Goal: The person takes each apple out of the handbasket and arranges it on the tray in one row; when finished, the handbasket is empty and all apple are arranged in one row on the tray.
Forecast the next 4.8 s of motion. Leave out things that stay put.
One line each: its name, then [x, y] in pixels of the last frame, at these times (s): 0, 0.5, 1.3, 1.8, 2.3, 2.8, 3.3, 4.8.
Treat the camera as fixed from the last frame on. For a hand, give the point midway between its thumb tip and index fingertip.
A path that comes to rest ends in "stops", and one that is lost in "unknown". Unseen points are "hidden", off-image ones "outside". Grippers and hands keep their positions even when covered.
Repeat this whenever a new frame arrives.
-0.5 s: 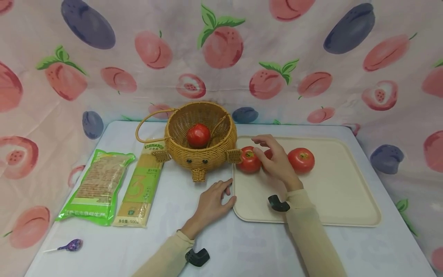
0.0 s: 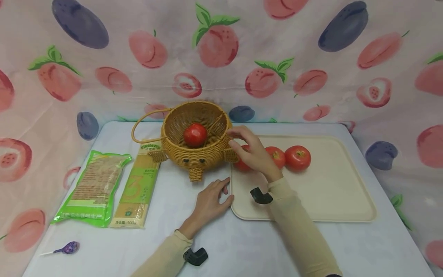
red apple: [195, 135] [195, 135] [194, 135] [194, 134] [193, 136] [194, 137] [188, 126] [221, 111]
right hand: [229, 138] [202, 139] [193, 132] [191, 129] [191, 135] [189, 137] [185, 124] [223, 108]

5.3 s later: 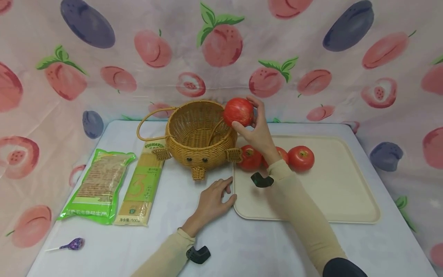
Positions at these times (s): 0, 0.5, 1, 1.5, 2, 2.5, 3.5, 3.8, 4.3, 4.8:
red apple: [239, 113] [250, 122] [257, 130] [266, 134] [280, 135] [291, 137] [308, 138] [314, 139] [323, 145] [331, 149]
right hand: [241, 110] [252, 119] [262, 128] [271, 132] [284, 135] [292, 135] [311, 139] [316, 140] [326, 144] [333, 148]

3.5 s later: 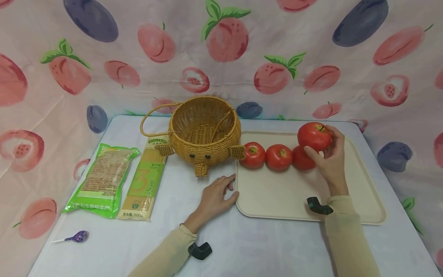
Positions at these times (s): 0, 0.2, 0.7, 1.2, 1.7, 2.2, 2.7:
red apple: [314, 137] [320, 138] [330, 144] [337, 148] [335, 152] [333, 155] hidden
right hand: [317, 137] [322, 138] [332, 144] [340, 147] [337, 150] [335, 153] unknown

